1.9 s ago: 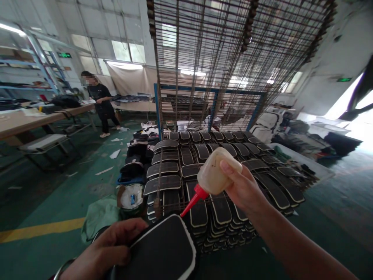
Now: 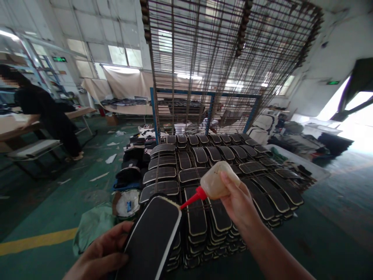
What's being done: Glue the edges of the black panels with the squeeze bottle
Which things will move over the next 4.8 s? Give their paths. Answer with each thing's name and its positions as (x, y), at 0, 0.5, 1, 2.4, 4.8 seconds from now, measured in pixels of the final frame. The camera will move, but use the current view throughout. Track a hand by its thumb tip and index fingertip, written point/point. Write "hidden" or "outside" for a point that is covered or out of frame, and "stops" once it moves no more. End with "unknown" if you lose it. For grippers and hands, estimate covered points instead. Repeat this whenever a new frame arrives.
translucent squeeze bottle with red nozzle: (216, 182) (214, 182) (207, 196) (198, 216) hidden
black panel with white edging: (150, 248) (150, 240) (148, 245) hidden hidden
right hand: (222, 172)/(220, 173) (221, 173)/(218, 172) (214, 185)/(212, 183) (204, 212)/(204, 194) unknown

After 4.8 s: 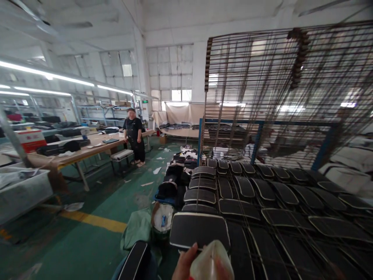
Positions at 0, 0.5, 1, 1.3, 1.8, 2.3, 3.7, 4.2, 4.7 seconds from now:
translucent squeeze bottle with red nozzle: hidden (227, 251) (222, 252) (260, 211) (257, 214) (254, 216) (245, 257) (247, 279) (234, 253)
black panel with white edging: hidden (192, 237) (192, 248) (192, 256) (195, 251) (193, 252) (184, 269) (179, 260) (183, 257)

